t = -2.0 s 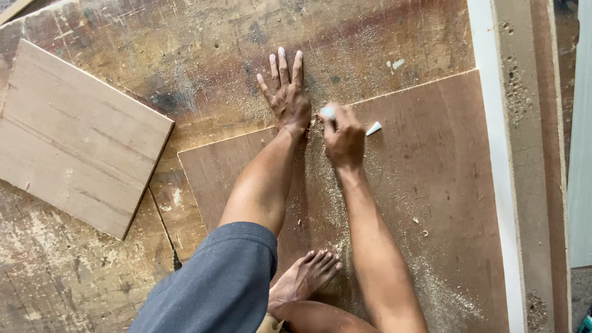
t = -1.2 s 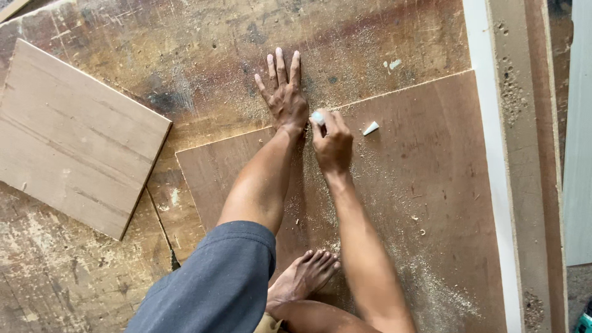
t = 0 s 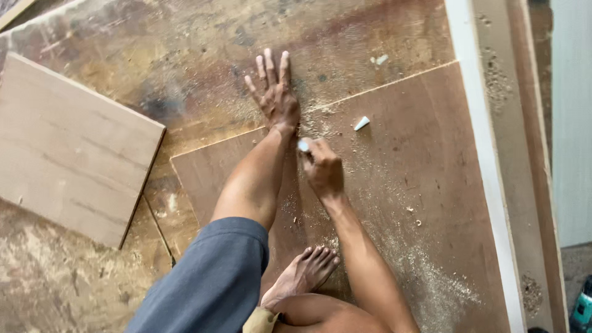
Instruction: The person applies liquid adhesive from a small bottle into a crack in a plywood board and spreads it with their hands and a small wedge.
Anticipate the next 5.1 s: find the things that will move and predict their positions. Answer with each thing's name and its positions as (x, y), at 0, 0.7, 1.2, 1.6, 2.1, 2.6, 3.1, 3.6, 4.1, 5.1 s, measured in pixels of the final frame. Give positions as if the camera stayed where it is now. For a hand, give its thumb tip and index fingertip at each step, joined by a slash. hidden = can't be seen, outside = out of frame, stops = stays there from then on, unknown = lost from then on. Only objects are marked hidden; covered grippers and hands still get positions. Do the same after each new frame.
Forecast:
small white glue bottle: (303, 146) (315, 134) (330, 111) (304, 139) (409, 224) (439, 300) (403, 320) (407, 325) (423, 332) outside
white conical bottle cap: (362, 123) (362, 123) (362, 123) (362, 123) (362, 123) (364, 118) (368, 237) hidden hidden (354, 233)
left hand: (274, 92)/(283, 52) (275, 94)/(284, 50) (275, 93)/(283, 51) (279, 85)/(285, 52) (315, 83)/(315, 65) (375, 128)/(377, 129) (385, 266)/(394, 238) (377, 295)/(412, 247) (377, 293)/(413, 246) (283, 317)/(266, 302)
right hand: (304, 145)/(308, 134) (316, 134)/(320, 129) (323, 115)/(328, 108) (307, 138)/(307, 134) (400, 222)/(406, 220) (432, 296)/(442, 295) (398, 324)/(406, 319) (405, 329)/(409, 319) outside/(425, 325) outside

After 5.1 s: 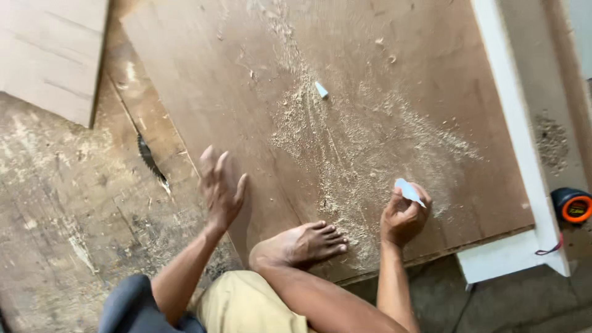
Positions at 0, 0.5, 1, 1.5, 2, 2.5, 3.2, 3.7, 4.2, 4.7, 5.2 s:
small white glue bottle: (408, 191) (404, 243) (398, 236) (387, 229) (333, 144) (311, 64) (353, 55) (364, 50) (362, 51) stops
left hand: (248, 176)/(225, 152) (256, 215)/(212, 189) (221, 224)/(206, 200) (212, 216)/(198, 190) (205, 206)/(192, 180) (244, 184)/(232, 158) (240, 169)/(233, 151) (245, 183)/(211, 184) (235, 182)/(209, 185) (236, 180)/(209, 183) (310, 141)/(281, 129)
right hand: (398, 185)/(407, 186) (395, 245)/(410, 229) (389, 237)/(400, 226) (378, 229)/(387, 217) (322, 149)/(332, 126) (303, 77)/(304, 67) (349, 67)/(349, 64) (360, 59)/(358, 56) (360, 56)/(361, 58) (357, 53)/(357, 53) (356, 55)/(355, 55)

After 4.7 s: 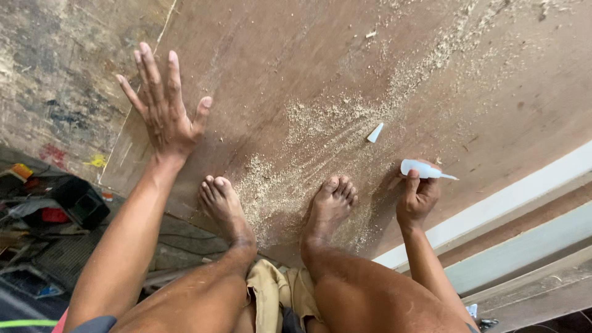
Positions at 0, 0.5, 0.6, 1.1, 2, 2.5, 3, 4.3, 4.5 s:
small white glue bottle: (423, 170) (423, 175) (421, 174) (408, 169) (409, 170) (408, 169) (401, 168) (367, 168) (359, 170)
left hand: (206, 100)/(169, 54) (307, 158)/(304, 120) (315, 175)/(320, 140) (225, 161)/(242, 119) (332, 183)/(335, 145) (323, 204)/(336, 171) (344, 214)/(365, 181) (255, 76)/(246, 46) (204, 40)/(183, 13)
right hand: (416, 170)/(415, 163) (415, 176)/(414, 170) (413, 174)/(413, 168) (397, 171)/(402, 165) (400, 172)/(401, 164) (397, 170)/(400, 164) (387, 170)/(394, 166) (359, 176)/(367, 163) (354, 181)/(365, 166)

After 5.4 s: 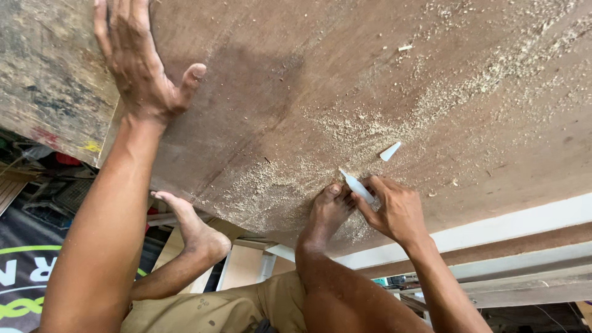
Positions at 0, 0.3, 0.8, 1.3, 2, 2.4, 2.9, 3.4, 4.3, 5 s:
small white glue bottle: (358, 187) (359, 187) (357, 188) (355, 190) (359, 188) (365, 186) (356, 191) (339, 197) (367, 186) (458, 137)
left hand: (203, 70)/outside (207, 75)/outside (207, 72)/outside (207, 70)/outside (208, 69)/outside (208, 68)/outside (207, 69)/outside (209, 68)/outside (208, 68)/outside (287, 81)/(267, 17)
right hand: (355, 194)/(369, 192) (356, 193)/(371, 194) (354, 195)/(368, 196) (353, 197)/(365, 196) (357, 193)/(365, 191) (364, 194)/(373, 190) (357, 197)/(363, 191) (338, 203)/(341, 188) (365, 192)/(375, 191) (440, 138)/(462, 131)

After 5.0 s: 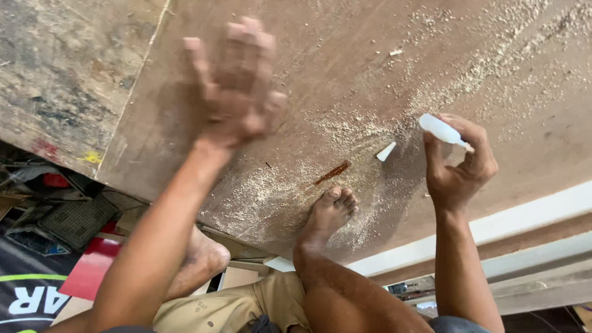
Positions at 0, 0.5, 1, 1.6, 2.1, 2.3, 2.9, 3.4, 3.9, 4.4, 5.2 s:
small white glue bottle: (442, 130) (454, 160) (453, 175) (443, 174) (443, 172) (421, 183) (327, 194) (350, 180) (354, 174) (350, 177) (350, 178)
left hand: (285, 84)/(266, 27) (283, 209)/(302, 189) (330, 218)/(347, 188) (262, 184)/(269, 152) (323, 196)/(325, 157) (261, 152)/(244, 114) (237, 125)/(206, 75) (238, 123)/(209, 75) (239, 124)/(210, 75) stops
right hand: (427, 133)/(446, 125) (440, 161)/(456, 155) (440, 173)/(455, 168) (424, 173)/(445, 170) (426, 170)/(444, 165) (406, 179)/(420, 176) (335, 191)/(334, 187) (348, 181)/(353, 180) (352, 179)/(359, 178) (353, 180)/(354, 178) (358, 183)/(355, 181)

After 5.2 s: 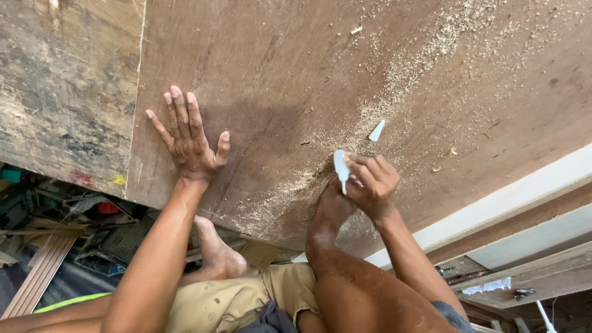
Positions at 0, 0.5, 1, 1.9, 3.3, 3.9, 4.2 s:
small white glue bottle: (341, 168) (332, 181) (421, 184) (419, 190) (386, 155) (481, 225) (423, 303)
left hand: (228, 133)/(192, 96) (233, 136)/(203, 104) (338, 217)/(360, 181) (352, 223)/(371, 181) (246, 206)/(235, 185) (236, 212)/(229, 193) (233, 215)/(227, 198)
right hand: (351, 172)/(346, 171) (343, 177)/(344, 179) (408, 177)/(424, 178) (406, 185)/(422, 192) (375, 151)/(391, 147) (459, 219)/(491, 228) (410, 292)/(429, 303)

